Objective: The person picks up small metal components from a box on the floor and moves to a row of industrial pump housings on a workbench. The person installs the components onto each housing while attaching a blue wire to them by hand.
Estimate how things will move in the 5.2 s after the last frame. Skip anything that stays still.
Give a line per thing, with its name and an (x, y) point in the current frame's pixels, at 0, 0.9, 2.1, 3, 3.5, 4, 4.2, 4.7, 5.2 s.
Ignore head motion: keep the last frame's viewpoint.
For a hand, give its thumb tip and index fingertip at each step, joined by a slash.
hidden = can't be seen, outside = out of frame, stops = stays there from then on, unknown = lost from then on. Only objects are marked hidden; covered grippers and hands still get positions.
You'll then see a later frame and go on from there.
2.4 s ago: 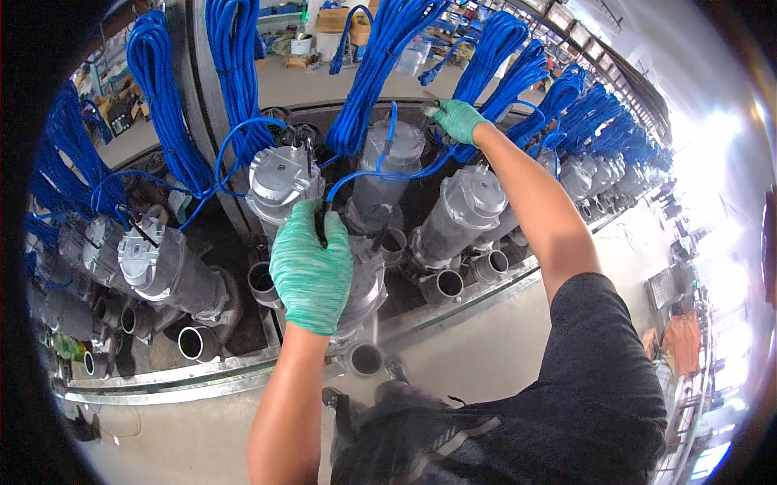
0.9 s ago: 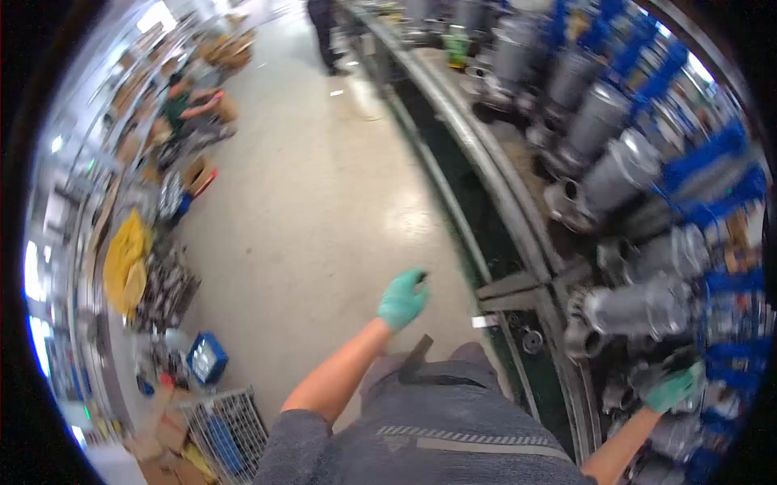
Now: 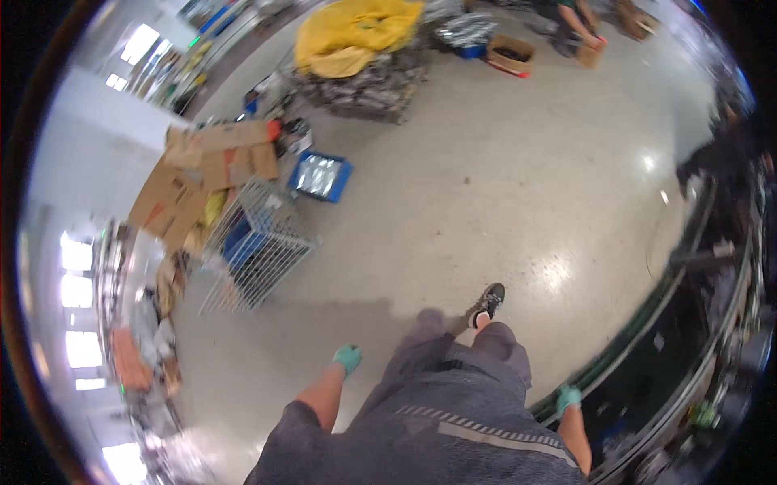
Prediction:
open cardboard box of black parts: (510, 55) (510, 55) (501, 86) (326, 337) stops
left hand: (360, 351)/(360, 352) (433, 142)/(435, 145) (502, 128)/(503, 130) (518, 250)/(519, 248) (517, 268)/(521, 262) (420, 388)/(423, 384) (409, 413)/(412, 410) (354, 439)/(358, 436) (274, 437)/(279, 434)
right hand: (563, 384)/(560, 384) (562, 100)/(566, 104) (490, 100)/(490, 98) (423, 182)/(418, 187) (351, 203)/(349, 207) (292, 245)/(296, 245) (293, 254)/(299, 253) (283, 284)/(288, 283) (195, 333)/(199, 330)

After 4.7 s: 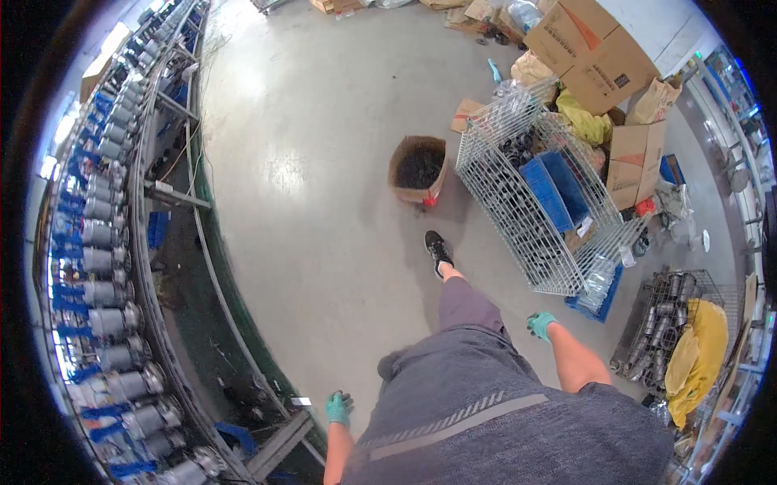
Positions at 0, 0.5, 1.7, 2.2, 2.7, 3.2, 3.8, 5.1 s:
open cardboard box of black parts: (418, 169) (418, 169) (418, 169) (418, 169) (418, 169) (413, 74) (410, 60) (410, 60)
handful of black clamps with screws: hidden hidden hidden hidden hidden hidden (406, 58) (403, 39)
left hand: (338, 391)/(340, 390) (315, 282)/(320, 285) (308, 113)/(310, 117) (342, 33)/(343, 38) (387, 49)/(389, 52) (394, 49)/(396, 53) (398, 46)/(400, 49) (400, 33)/(408, 42)
right hand: (527, 321)/(525, 322) (479, 154)/(479, 155) (453, 95)/(458, 102) (422, 39)/(425, 44) (401, 54)/(409, 52) (399, 68)/(399, 68) (406, 56)/(410, 55) (403, 40)/(408, 42)

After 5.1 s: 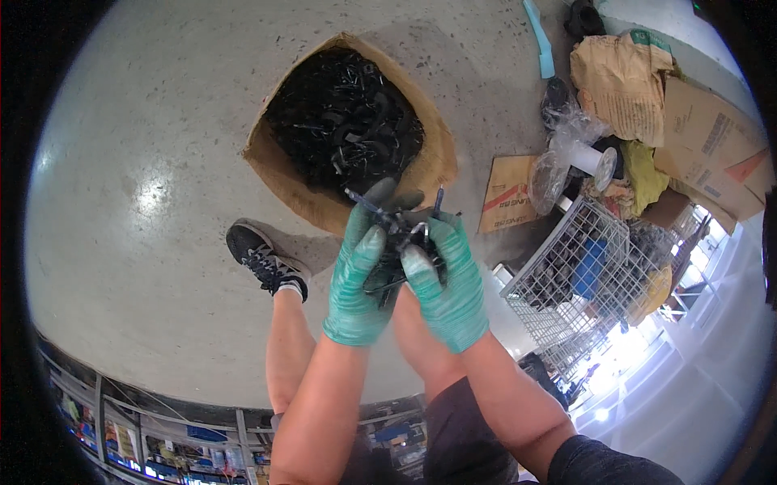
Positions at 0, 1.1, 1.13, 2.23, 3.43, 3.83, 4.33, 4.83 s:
handful of black clamps with screws: (398, 240) (371, 237) (370, 238) (368, 288) outside outside outside (497, 468)
left hand: (370, 231)/(389, 184) (359, 208)/(359, 189) (357, 207)/(358, 189) (389, 286)/(372, 252) outside outside outside (498, 469)/(496, 467)
right hand: (409, 252)/(414, 220) (392, 289)/(392, 250) (396, 290)/(398, 251) (431, 369)/(431, 357) outside outside outside outside

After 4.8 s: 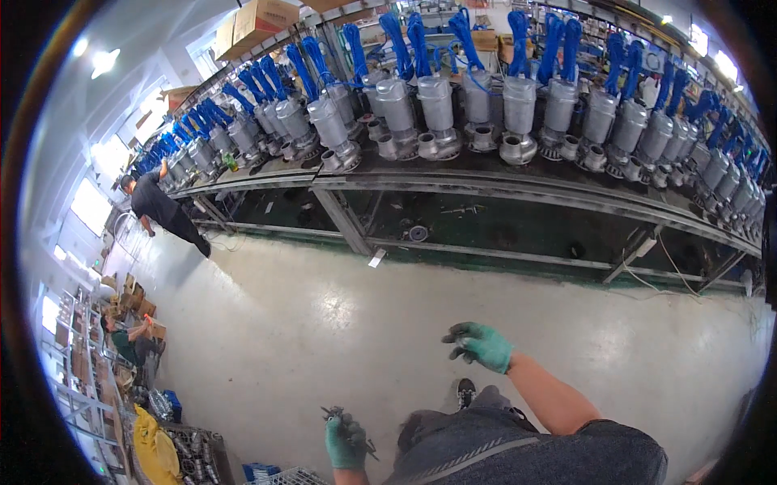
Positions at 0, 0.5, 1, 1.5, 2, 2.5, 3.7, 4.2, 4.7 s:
handful of black clamps with screws: (348, 432) (328, 301) (306, 201) (297, 115) (315, 103) stops
black clamp with metal screws: (459, 341) (451, 259) (448, 207) (422, 81) (416, 77) (411, 77) stops
left hand: (335, 420)/(337, 413) (319, 285)/(323, 282) (301, 188)/(304, 189) (293, 103)/(297, 104) (311, 92)/(317, 91) stops
right hand: (462, 342)/(452, 334) (446, 263)/(445, 257) (444, 207)/(445, 203) (414, 80)/(422, 81) (410, 79)/(416, 80) (407, 81)/(412, 79) stops

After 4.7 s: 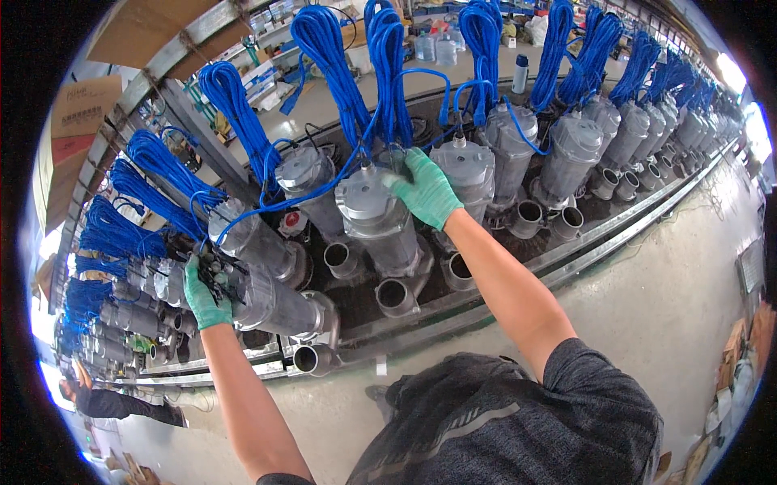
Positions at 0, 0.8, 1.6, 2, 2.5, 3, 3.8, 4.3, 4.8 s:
black clamp with metal screws: (395, 164) (387, 148) (376, 142) (386, 148) (382, 150) (375, 151) (370, 156) (379, 148) (383, 150)
right hand: (387, 177)/(399, 167) (380, 152)/(399, 150) (376, 140)/(384, 129) (377, 157)/(388, 152) (382, 159)/(377, 149) (365, 158)/(384, 153) (366, 148)/(363, 149) (377, 153)/(373, 153) (378, 149)/(372, 146)

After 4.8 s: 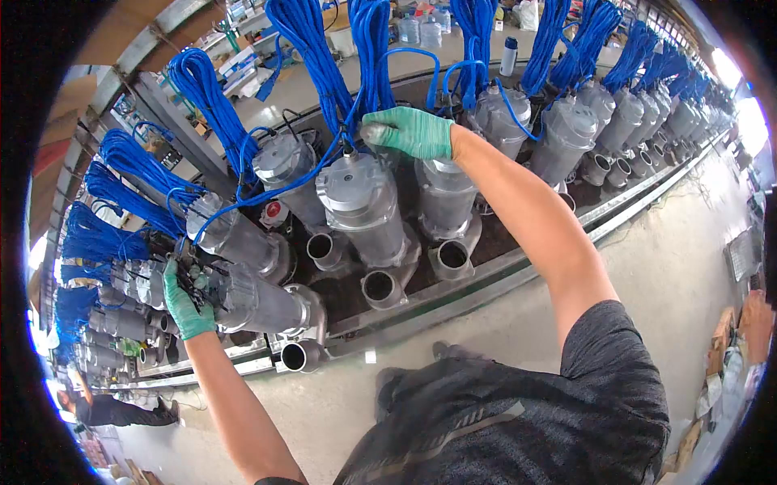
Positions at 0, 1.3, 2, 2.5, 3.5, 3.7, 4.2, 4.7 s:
handful of black clamps with screws: (195, 280) (216, 326) (362, 292) (391, 263) (324, 168) stops
black clamp with metal screws: hidden hidden (400, 300) (490, 248) (481, 121) (478, 121) (482, 127) (480, 131)
left hand: (174, 259)/(184, 251) (195, 310)/(200, 303) (328, 269)/(345, 262) (359, 237)/(367, 232) (301, 140)/(310, 141) (302, 141)/(309, 141) (306, 139)/(313, 139) (306, 136)/(309, 138)
right hand: (363, 135)/(355, 132) (286, 338)/(300, 316) (395, 296)/(399, 288) (497, 239)/(482, 229) (482, 127)/(476, 120) (480, 132)/(478, 121) (473, 137)/(478, 125) (472, 141)/(475, 131)

